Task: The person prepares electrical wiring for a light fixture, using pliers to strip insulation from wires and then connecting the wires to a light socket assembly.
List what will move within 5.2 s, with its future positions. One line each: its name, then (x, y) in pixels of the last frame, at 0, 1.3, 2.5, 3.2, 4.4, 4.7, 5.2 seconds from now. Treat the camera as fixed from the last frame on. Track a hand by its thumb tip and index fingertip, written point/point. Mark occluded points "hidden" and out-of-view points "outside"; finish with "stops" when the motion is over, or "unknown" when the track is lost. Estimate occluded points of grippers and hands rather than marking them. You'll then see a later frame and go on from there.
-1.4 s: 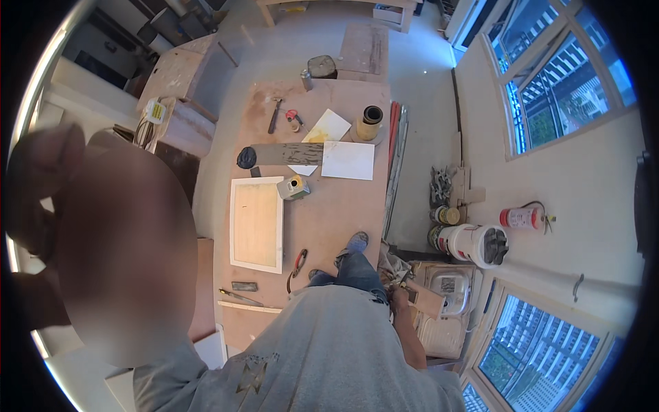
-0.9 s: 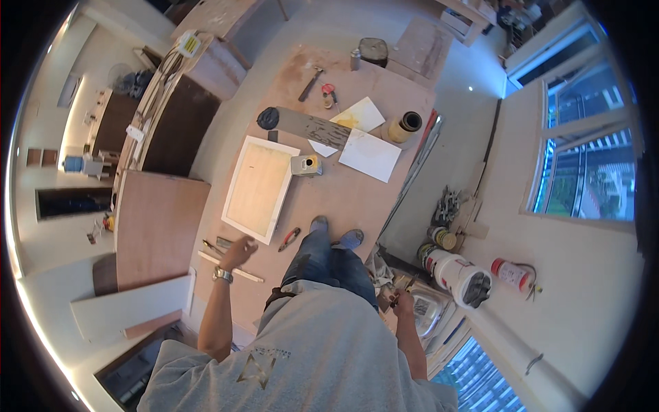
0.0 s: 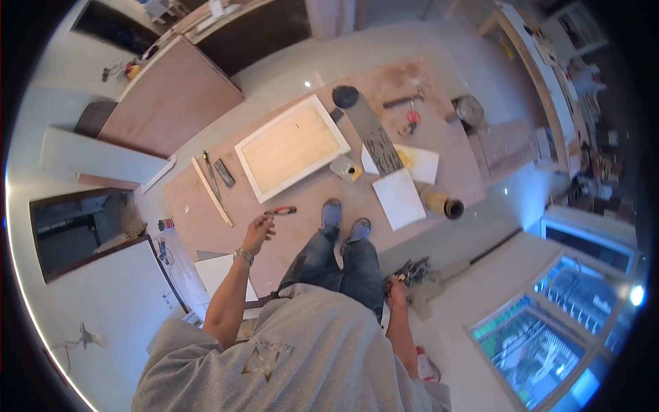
red-handled cutting pliers: (281, 211) (281, 211) (289, 220) (298, 214) (330, 172) (345, 168) (424, 92)
yellow-and-black handled jab saw: (399, 278) (378, 218) (372, 220) (416, 263) hidden hidden (494, 206)
left hand: (273, 221)/(275, 221) (295, 226)/(293, 229) (288, 223)/(288, 227) (298, 219)/(296, 222) (328, 181)/(322, 184) (340, 176)/(335, 182) (420, 97)/(413, 103)
right hand: (392, 277)/(390, 280) (372, 227)/(377, 220) (367, 227)/(374, 225) (407, 264)/(406, 267) (419, 257)/(417, 257) (426, 252)/(423, 251) (489, 203)/(486, 206)

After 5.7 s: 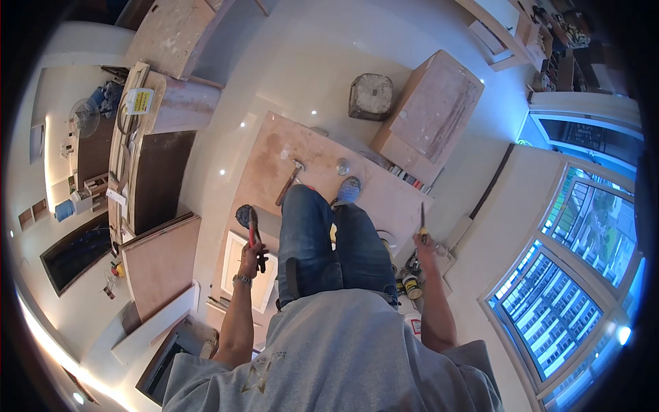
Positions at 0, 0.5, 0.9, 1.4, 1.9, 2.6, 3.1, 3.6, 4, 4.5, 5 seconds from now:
red-handled cutting pliers: (253, 235) (266, 240) (245, 186) (225, 187) (240, 176) (279, 150) (284, 147) (280, 147) (278, 149) (297, 96) (276, 49)
yellow-and-black handled jab saw: (423, 230) (420, 244) (404, 183) (383, 141) (388, 142) (350, 109) (369, 82) (385, 77) (363, 36) (391, 14) (334, 16)
left hand: (260, 242)/(262, 243) (270, 246)/(272, 251) (248, 193)/(249, 198) (232, 189)/(231, 193) (244, 179)/(244, 184) (278, 146)/(281, 156) (282, 142)/(284, 153) (278, 141)/(283, 151) (273, 146)/(280, 152) (298, 96)/(299, 101) (279, 51)/(280, 58)
right hand: (415, 236)/(416, 238) (412, 247)/(411, 250) (397, 189)/(400, 196) (377, 148)/(383, 156) (382, 150)/(386, 156) (348, 115)/(356, 116) (361, 89)/(371, 93) (379, 82)/(387, 85) (360, 41)/(365, 43) (391, 18)/(394, 19) (332, 18)/(334, 21)

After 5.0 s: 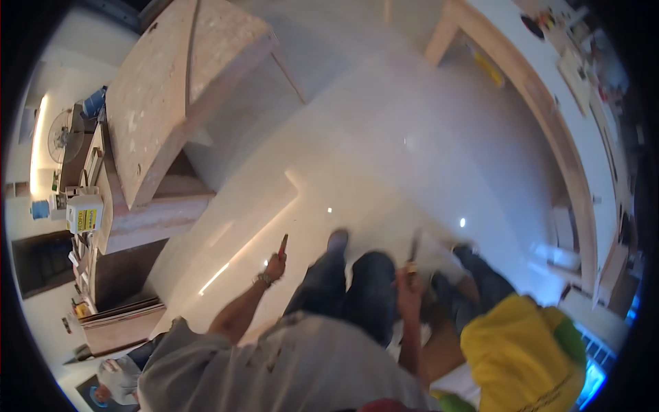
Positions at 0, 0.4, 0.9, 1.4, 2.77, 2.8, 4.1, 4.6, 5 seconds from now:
red-handled cutting pliers: (282, 249) (308, 172) (309, 34) outside outside outside (133, 34) (111, 64) (107, 93)
yellow-and-black handled jab saw: (412, 265) (424, 226) (427, 74) outside outside outside (137, 29) (114, 58) (109, 89)
left hand: (284, 261)/(283, 271) (313, 177)/(308, 192) (317, 37)/(317, 48) outside outside outside (135, 26)/(134, 37) (111, 58)/(112, 64) (108, 91)/(109, 89)
right hand: (405, 278)/(406, 278) (418, 227)/(416, 234) (420, 77)/(422, 85) outside outside outside (152, 20)/(154, 22) (123, 53)/(125, 55) (112, 69)/(114, 70)

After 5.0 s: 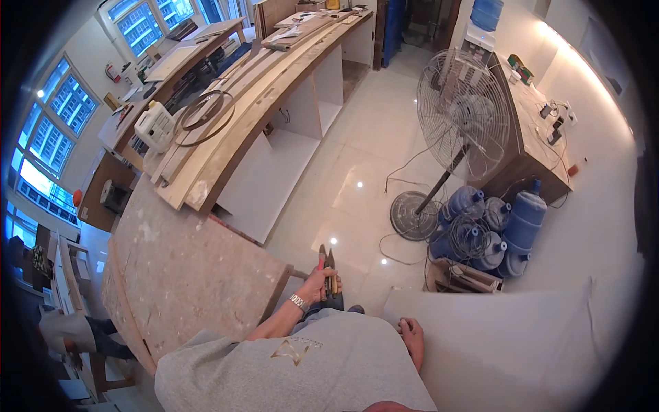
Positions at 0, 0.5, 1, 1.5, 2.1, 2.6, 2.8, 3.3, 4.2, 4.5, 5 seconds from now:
red-handled cutting pliers: (321, 265) (309, 184) (316, 115) (331, 63) (318, 26) (307, 27) (306, 28) (309, 26) stops
yellow-and-black handled jab saw: (333, 276) (317, 188) (323, 113) (336, 60) (323, 23) (312, 25) stops
left hand: (335, 271)/(335, 275) (319, 189)/(319, 193) (327, 118)/(324, 121) (340, 65)/(335, 67) (325, 30)/(318, 30) (309, 32)/(303, 30) (312, 32)/(302, 30) (312, 28)/(301, 22) (346, 34)/(341, 33) stops
right hand: (403, 322)/(401, 320) (382, 209)/(386, 210) (347, 136)/(349, 140) (374, 98)/(375, 102) (401, 113)/(402, 115) (408, 98)/(409, 99) (411, 73)/(411, 76) (383, 32)/(384, 32) outside stops

